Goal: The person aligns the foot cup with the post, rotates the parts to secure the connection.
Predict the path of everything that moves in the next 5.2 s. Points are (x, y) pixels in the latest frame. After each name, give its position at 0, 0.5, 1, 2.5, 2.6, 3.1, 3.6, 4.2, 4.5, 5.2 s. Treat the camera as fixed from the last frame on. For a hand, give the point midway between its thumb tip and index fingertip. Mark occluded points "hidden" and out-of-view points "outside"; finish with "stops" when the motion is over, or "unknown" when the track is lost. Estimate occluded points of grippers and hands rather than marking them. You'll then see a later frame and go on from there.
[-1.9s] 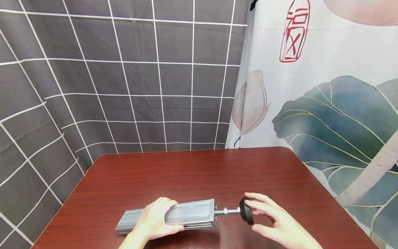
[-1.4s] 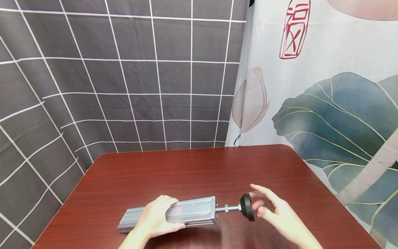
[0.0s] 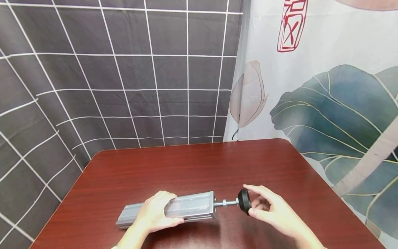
right hand: (250, 200) (252, 204) (251, 199) (251, 202) (251, 202) (254, 208) (253, 203) (253, 207) (249, 200) (246, 193)

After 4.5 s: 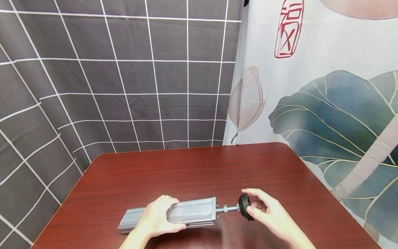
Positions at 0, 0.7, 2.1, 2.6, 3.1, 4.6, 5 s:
black foot cup with threaded stem: (244, 207) (241, 202) (240, 201) (241, 202) (241, 203) (238, 201) (238, 200)
silver aluminum post: (170, 214) (168, 212) (167, 208) stops
right hand: (248, 202) (244, 195) (246, 196) (246, 204) (250, 203) (244, 201) (245, 205)

